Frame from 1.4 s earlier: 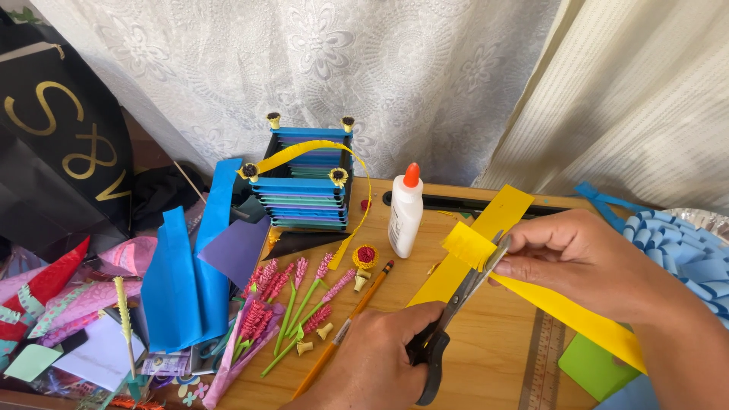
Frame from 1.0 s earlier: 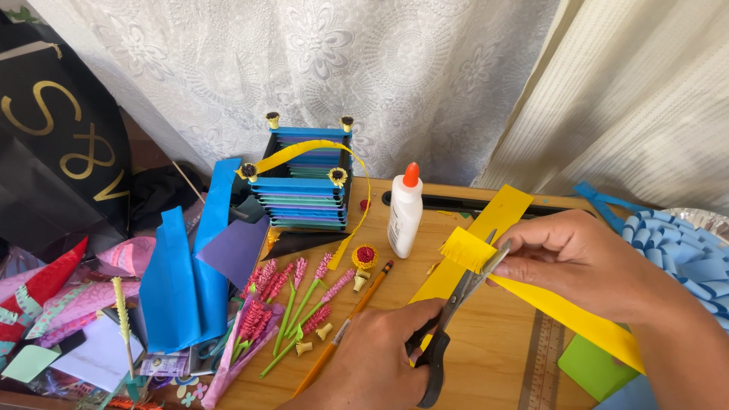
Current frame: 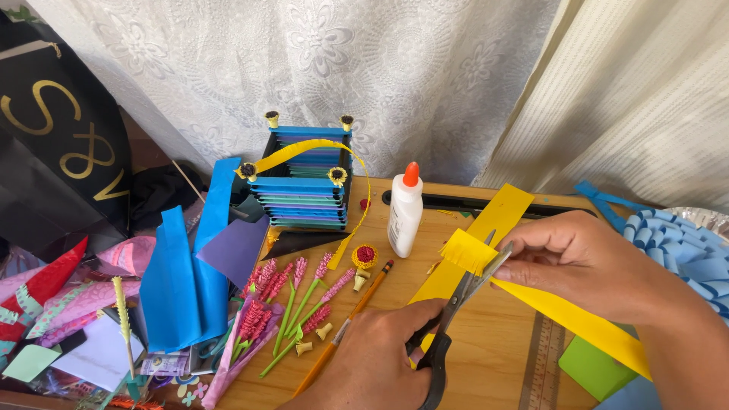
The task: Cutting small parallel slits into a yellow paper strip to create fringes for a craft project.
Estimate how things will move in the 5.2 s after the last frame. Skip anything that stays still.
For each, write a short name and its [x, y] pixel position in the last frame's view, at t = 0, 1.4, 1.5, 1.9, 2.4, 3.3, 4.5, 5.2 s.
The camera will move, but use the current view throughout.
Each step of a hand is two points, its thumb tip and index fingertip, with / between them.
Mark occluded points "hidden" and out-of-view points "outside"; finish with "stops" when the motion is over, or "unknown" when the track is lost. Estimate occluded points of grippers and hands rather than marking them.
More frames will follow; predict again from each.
black-handled scissors: [452, 306] [485, 313] [468, 309] [450, 303] [482, 283] [462, 284] [450, 279] [451, 279]
wide yellow paper strip with a fringed end: [548, 303] [637, 318] [616, 311] [640, 286] [658, 274] [599, 271] [582, 267] [582, 265]
left hand: [423, 357]/[438, 342] [492, 382]/[461, 378] [445, 371]/[459, 374] [447, 386]/[477, 316] [450, 351]/[473, 326] [446, 340]/[473, 292] [438, 337]/[458, 274] [433, 338]/[455, 301]
right hand: [494, 271]/[475, 274] outside [466, 395]/[465, 386] [437, 303]/[430, 265] [531, 237]/[540, 205] [508, 239]/[505, 222] [483, 241]/[485, 231] [482, 239]/[488, 230]

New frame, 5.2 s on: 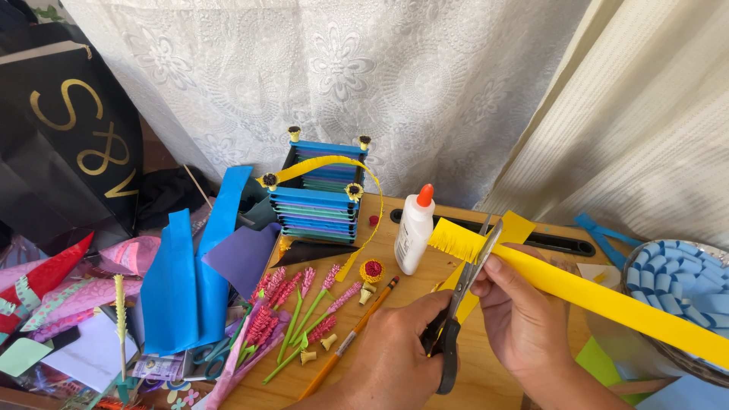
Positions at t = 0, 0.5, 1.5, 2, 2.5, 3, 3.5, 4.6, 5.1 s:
left hand: [438, 353]/[461, 319] [433, 354]/[458, 312] [435, 349]/[456, 322] [438, 351]/[455, 328] [439, 355]/[457, 321] [433, 353]/[441, 337] [435, 352]/[448, 334] [434, 355]/[452, 329] [435, 356]/[445, 334]

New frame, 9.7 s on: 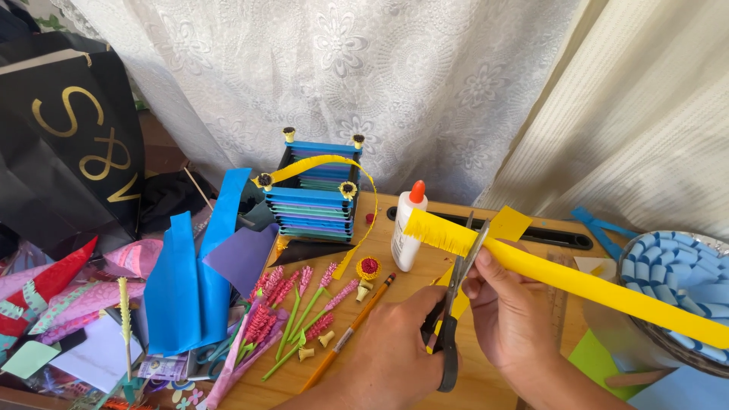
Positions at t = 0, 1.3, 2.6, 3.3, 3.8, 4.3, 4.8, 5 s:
left hand: [441, 353]/[445, 326] [437, 349]/[441, 326] [434, 351]/[441, 326] [428, 341]/[435, 320] [426, 336]/[436, 318] [433, 345]/[437, 321] [437, 351]/[433, 329] [430, 344]/[435, 325]

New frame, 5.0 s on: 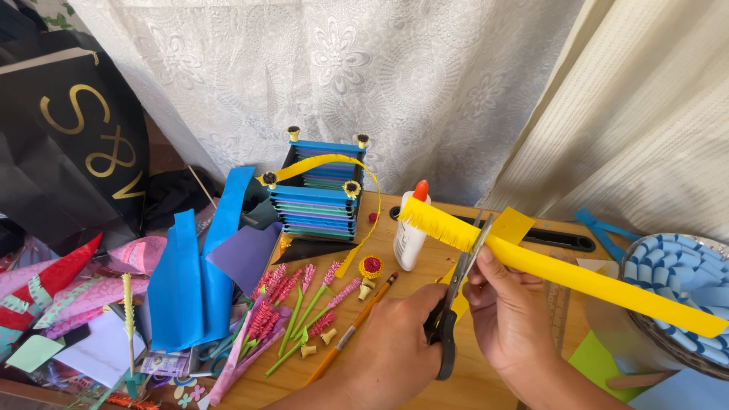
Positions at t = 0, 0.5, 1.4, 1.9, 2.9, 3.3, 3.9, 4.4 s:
wide yellow paper strip with a fringed end: [563, 272] [565, 272] [569, 287] [565, 276] [562, 279] stops
left hand: [431, 342]/[436, 324] [430, 342]/[434, 325] [435, 345]/[442, 327] [428, 344]/[436, 324] [426, 337]/[435, 320] [430, 343]/[433, 328] [442, 359]/[450, 318] [438, 350]/[448, 319]
right hand: [480, 252]/[494, 249] [483, 251]/[493, 248] [495, 248]/[495, 240] [489, 245]/[494, 233] [481, 251]/[492, 240] [483, 250]/[492, 240] [492, 249]/[497, 236] [487, 252]/[494, 242]

